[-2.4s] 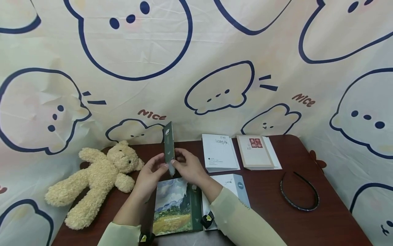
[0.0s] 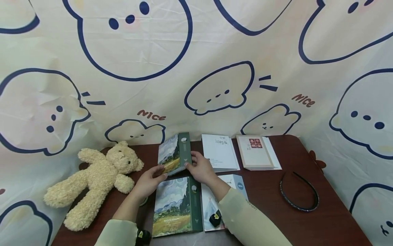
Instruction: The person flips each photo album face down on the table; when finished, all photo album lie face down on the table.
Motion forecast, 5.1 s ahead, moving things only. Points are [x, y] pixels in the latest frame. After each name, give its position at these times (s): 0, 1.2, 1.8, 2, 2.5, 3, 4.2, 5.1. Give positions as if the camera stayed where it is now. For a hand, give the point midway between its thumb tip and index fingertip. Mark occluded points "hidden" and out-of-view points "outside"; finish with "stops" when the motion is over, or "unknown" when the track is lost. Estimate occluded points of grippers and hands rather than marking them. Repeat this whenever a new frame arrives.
left hand: [162, 170] [157, 170] [158, 169] [162, 167] [175, 166] [187, 166] [202, 166] [203, 166]
right hand: [184, 157] [182, 165] [182, 167] [183, 166] [188, 166] [200, 164] [220, 162] [217, 164]

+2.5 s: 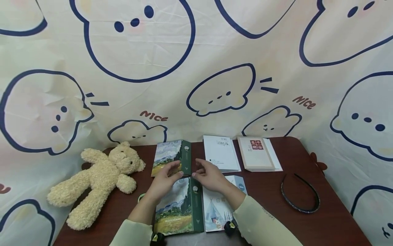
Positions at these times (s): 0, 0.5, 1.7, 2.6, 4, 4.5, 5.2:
white photo album: [221, 154] [221, 154] [220, 153] [218, 153] [208, 151] [204, 150] [197, 148]
left hand: [177, 167] [188, 167] [203, 167] [204, 167] [194, 163] [190, 161] [187, 158]
right hand: [190, 166] [201, 164] [221, 163] [218, 165] [207, 164] [203, 163] [198, 162]

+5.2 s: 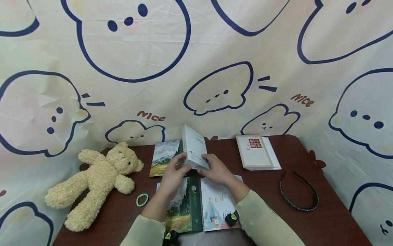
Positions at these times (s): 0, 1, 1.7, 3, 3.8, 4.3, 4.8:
white photo album: [195, 148] [193, 145] [194, 147] [206, 148] [211, 151] [211, 152] [209, 154]
left hand: [185, 158] [189, 155] [190, 155] [199, 165] [204, 170] stops
right hand: [196, 162] [193, 161] [194, 159] [208, 154] [219, 157] [222, 159] [221, 163]

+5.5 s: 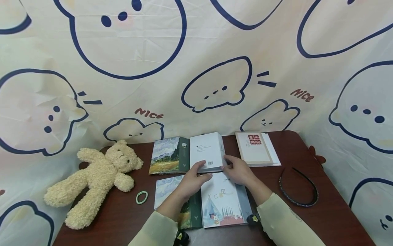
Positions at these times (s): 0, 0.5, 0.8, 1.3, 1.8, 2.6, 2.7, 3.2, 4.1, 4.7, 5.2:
beige photo album with red characters: [257, 148] [257, 148] [257, 148] [257, 148] [256, 149] [255, 148] [254, 149] [253, 148] [246, 148] [243, 146] [239, 146]
left hand: [205, 168] [214, 166] [219, 167] [230, 167] [236, 164] [244, 162] [244, 162] [243, 163] [237, 161] [233, 159] [231, 159]
right hand: [219, 161] [227, 163] [237, 162] [248, 160] [256, 158] [260, 157] [259, 158] [258, 158] [252, 158] [249, 158] [245, 157]

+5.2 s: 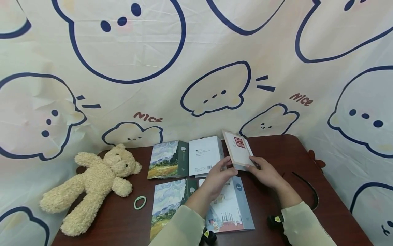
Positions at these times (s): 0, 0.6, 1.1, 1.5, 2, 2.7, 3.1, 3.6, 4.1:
beige photo album with red characters: [238, 150] [236, 149] [233, 147] [232, 147] [232, 146] [237, 146] [241, 146] [245, 147] [249, 149]
left hand: [231, 163] [230, 160] [231, 158] [231, 157] [233, 158] [233, 161] [237, 166] [240, 172] [243, 174]
right hand: [244, 161] [241, 160] [238, 160] [235, 160] [234, 159] [241, 149] [246, 150] [253, 151] [260, 152]

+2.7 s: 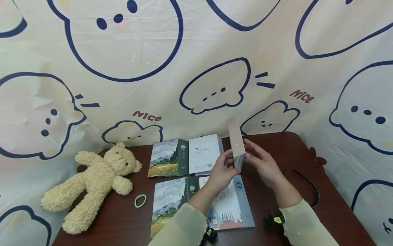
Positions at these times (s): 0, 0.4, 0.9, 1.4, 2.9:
beige photo album with red characters: [236, 144] [240, 144] [244, 145] [249, 147] [245, 151]
left hand: [233, 159] [237, 164] [240, 170] stops
right hand: [241, 147] [246, 148] [253, 149] [260, 150] [263, 159]

